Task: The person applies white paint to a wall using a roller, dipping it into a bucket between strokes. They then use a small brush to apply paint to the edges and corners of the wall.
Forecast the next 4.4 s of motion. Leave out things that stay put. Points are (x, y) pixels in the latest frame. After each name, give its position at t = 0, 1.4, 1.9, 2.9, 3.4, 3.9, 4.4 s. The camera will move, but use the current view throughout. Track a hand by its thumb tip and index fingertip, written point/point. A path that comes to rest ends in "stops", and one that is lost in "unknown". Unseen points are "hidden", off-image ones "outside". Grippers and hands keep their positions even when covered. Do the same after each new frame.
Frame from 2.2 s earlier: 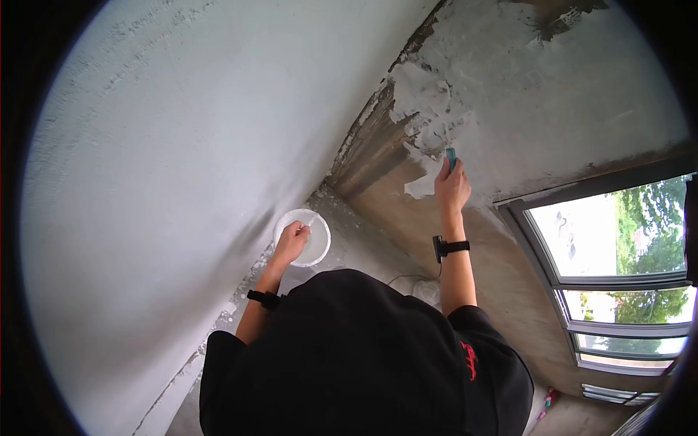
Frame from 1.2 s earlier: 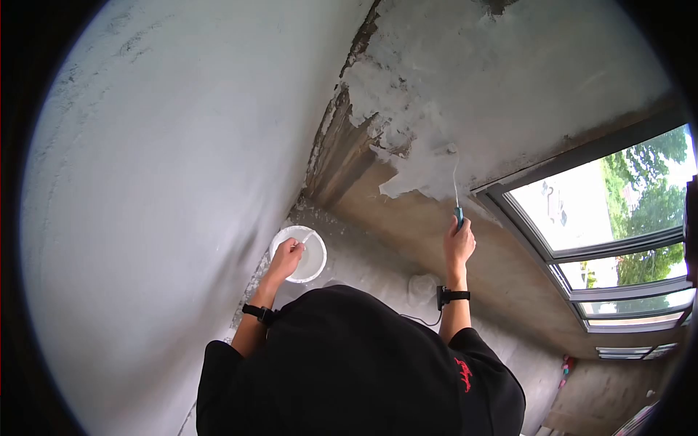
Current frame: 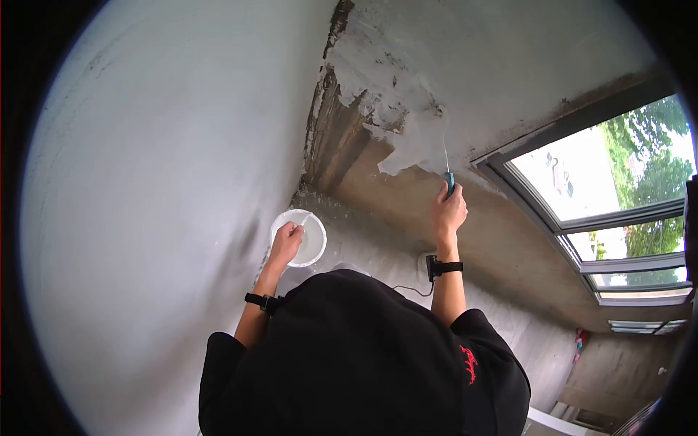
white paint bucket: (300, 238) (324, 223) (321, 238) (317, 230) (312, 230) (314, 236) (328, 217)
small paint roller with teal handle: (447, 161) (336, 234) (333, 253) (329, 236) (329, 245) (324, 248) (344, 232)
left hand: (302, 228)/(299, 237) (331, 210)/(329, 217) (326, 212)/(323, 219) (332, 219)/(325, 224) (324, 209)/(319, 217) stops
right hand: (446, 183)/(451, 190) (352, 252)/(352, 251) (354, 257)/(355, 256) (341, 244)/(343, 242) (346, 247)/(349, 256) (336, 254)/(343, 253) (357, 242)/(364, 241)

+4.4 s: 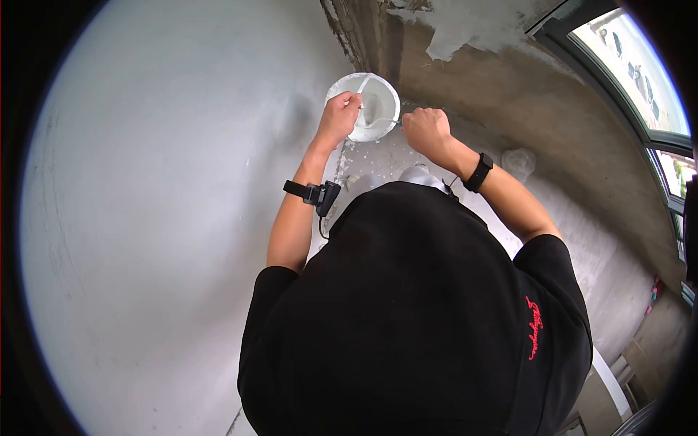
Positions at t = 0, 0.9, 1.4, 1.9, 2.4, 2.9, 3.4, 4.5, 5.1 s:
white paint bucket: (364, 107) (366, 119) (363, 113) (361, 115) (363, 119) (375, 127) (371, 113) (372, 129) (358, 120)
small paint roller with teal handle: (389, 121) (393, 128) (389, 122) (382, 123) (381, 124) (397, 137) (388, 109) (388, 129) (375, 113)
left hand: (360, 96)/(359, 107) (351, 91)/(357, 102) (354, 91)/(360, 102) (359, 93)/(364, 105) (364, 98)/(368, 110) (364, 96)/(367, 108) (377, 103)/(378, 115) (371, 98)/(372, 112) (374, 102)/(376, 116)
right hand: (405, 130)/(415, 129) (417, 131)/(430, 135) (411, 130)/(421, 131) (404, 137)/(406, 129) (404, 136)/(405, 133) (422, 142)/(422, 137) (404, 119)/(412, 122) (409, 138)/(410, 136) (392, 124)/(391, 119)

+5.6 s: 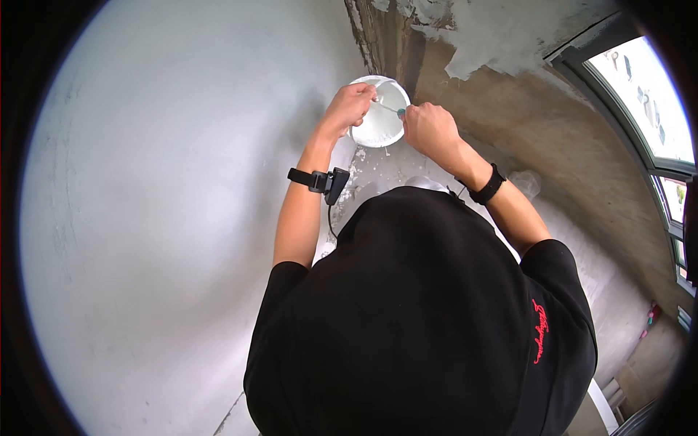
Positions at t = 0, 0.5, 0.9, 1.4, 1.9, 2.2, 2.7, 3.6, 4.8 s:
white paint bucket: (376, 111) (373, 120) (374, 111) (420, 170) (438, 153) (453, 159) (457, 145) (354, 117) (343, 123)
small paint roller with teal handle: (392, 110) (388, 114) (391, 119) hidden hidden hidden (472, 162) (435, 119) (396, 11)
left hand: (376, 89)/(378, 100) (384, 102)/(387, 113) (369, 97)/(370, 104) (420, 146)/(415, 156) (443, 128)/(440, 134) (456, 131)/(452, 138) (455, 113)/(450, 128) (347, 81)/(356, 95) (348, 99)/(351, 116)
right hand: (413, 123)/(415, 124) (400, 126)/(402, 123) (404, 136)/(405, 134) (418, 169)/(421, 164) (454, 192)/(457, 191) (468, 198)/(471, 195) (473, 191)/(476, 194) (463, 152)/(471, 141) (408, 24)/(419, 20)

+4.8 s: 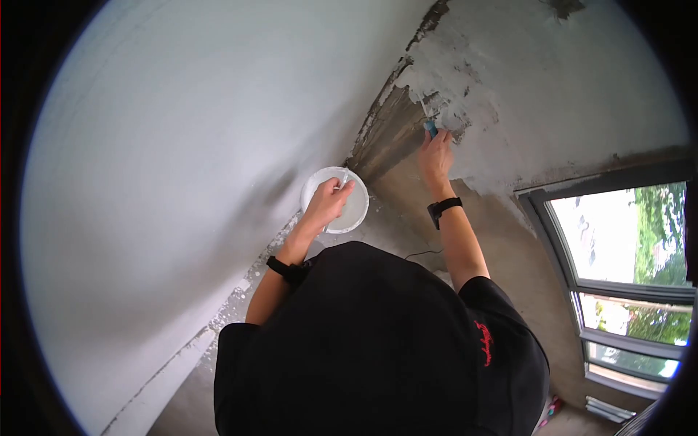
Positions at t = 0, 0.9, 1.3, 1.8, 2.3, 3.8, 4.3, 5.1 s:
white paint bucket: (336, 199) (344, 209) (353, 216) (348, 218) (338, 215) (336, 213) (337, 214) (359, 223)
small paint roller with teal handle: (425, 116) (443, 153) (469, 195) (455, 157) (429, 117) (443, 120) (463, 145) (506, 211)
left hand: (352, 181)/(345, 196) (367, 194)/(355, 207) (377, 204)/(361, 214) (372, 206)/(356, 215) (364, 202)/(349, 214) (360, 200)/(346, 213) (363, 201)/(347, 215) (381, 211)/(365, 221)
right hand: (428, 133)/(438, 133) (441, 171)/(449, 180) (464, 211)/(469, 221) (451, 172)/(458, 179) (428, 132)/(437, 139) (441, 136)/(451, 146) (461, 159)/(469, 169) (500, 230)/(502, 240)

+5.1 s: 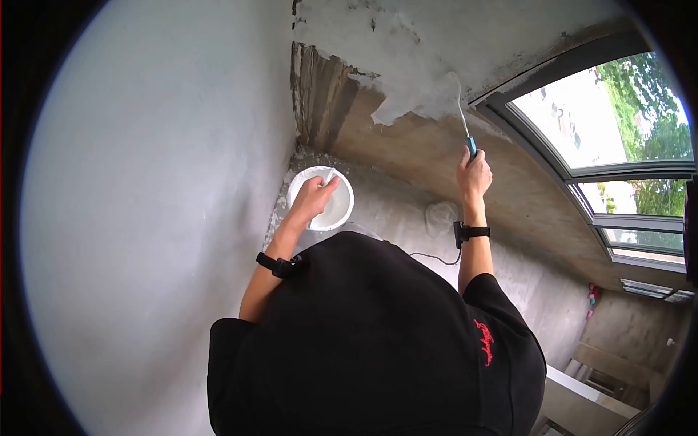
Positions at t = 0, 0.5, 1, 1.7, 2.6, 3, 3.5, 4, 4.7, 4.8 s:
white paint bucket: (322, 198) (301, 191) (286, 200) (306, 189) (306, 194) (282, 206) (270, 222) (273, 216) (302, 193) (303, 194)
small paint roller with teal handle: (466, 126) (438, 85) (366, 35) (463, 118) (434, 112) (362, 79) (330, 67) (368, 97) (444, 141) (444, 142)
left hand: (337, 178)/(328, 194) (312, 175)/(308, 191) (296, 179)/(294, 197) (318, 171)/(313, 186) (321, 176)/(314, 190) (295, 184)/(290, 200) (284, 198)/(281, 213) (286, 190)/(282, 209) (318, 178)/(308, 193) (315, 179)/(307, 193)
right hand: (467, 148)/(474, 156) (438, 103)/(448, 112) (369, 53)/(384, 61) (465, 138)/(472, 148) (436, 131)/(445, 140) (362, 95)/(377, 102) (330, 81)/(347, 84) (372, 114)/(386, 117) (441, 157)/(451, 165) (441, 158)/(450, 166)

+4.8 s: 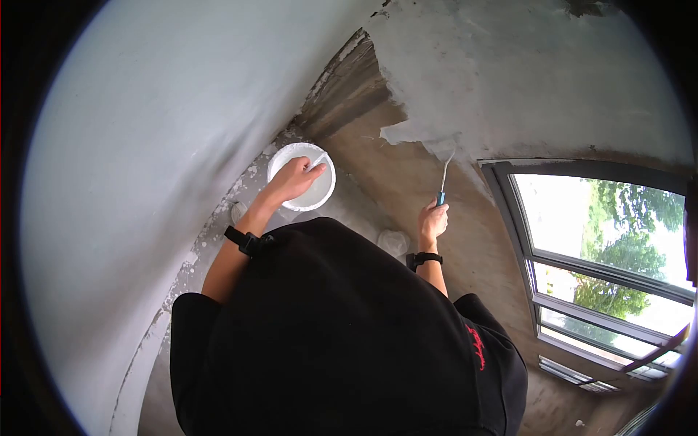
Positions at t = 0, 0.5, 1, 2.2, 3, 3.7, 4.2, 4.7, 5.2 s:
white paint bucket: (302, 177) (267, 180) (261, 179) (297, 171) (262, 177) (290, 171) (328, 179) (297, 175) (265, 187)
small paint roller with teal handle: (443, 184) (401, 127) (367, 75) (447, 191) (358, 84) (410, 146) (450, 208) (411, 159) (361, 88)
left hand: (323, 167)/(305, 177) (294, 164)/(280, 178) (286, 158)/(274, 173) (317, 157)/(306, 170) (282, 160)/(273, 173) (315, 160)/(298, 174) (346, 168)/(329, 179) (320, 165)/(304, 179) (288, 171)/(275, 186)
right hand: (434, 197)/(438, 207) (396, 144)/(405, 153) (361, 91)/(369, 106) (440, 204)/(444, 215) (362, 96)/(361, 114) (413, 162)/(413, 174) (448, 219)/(446, 228) (409, 172)/(410, 185) (362, 101)/(364, 116)

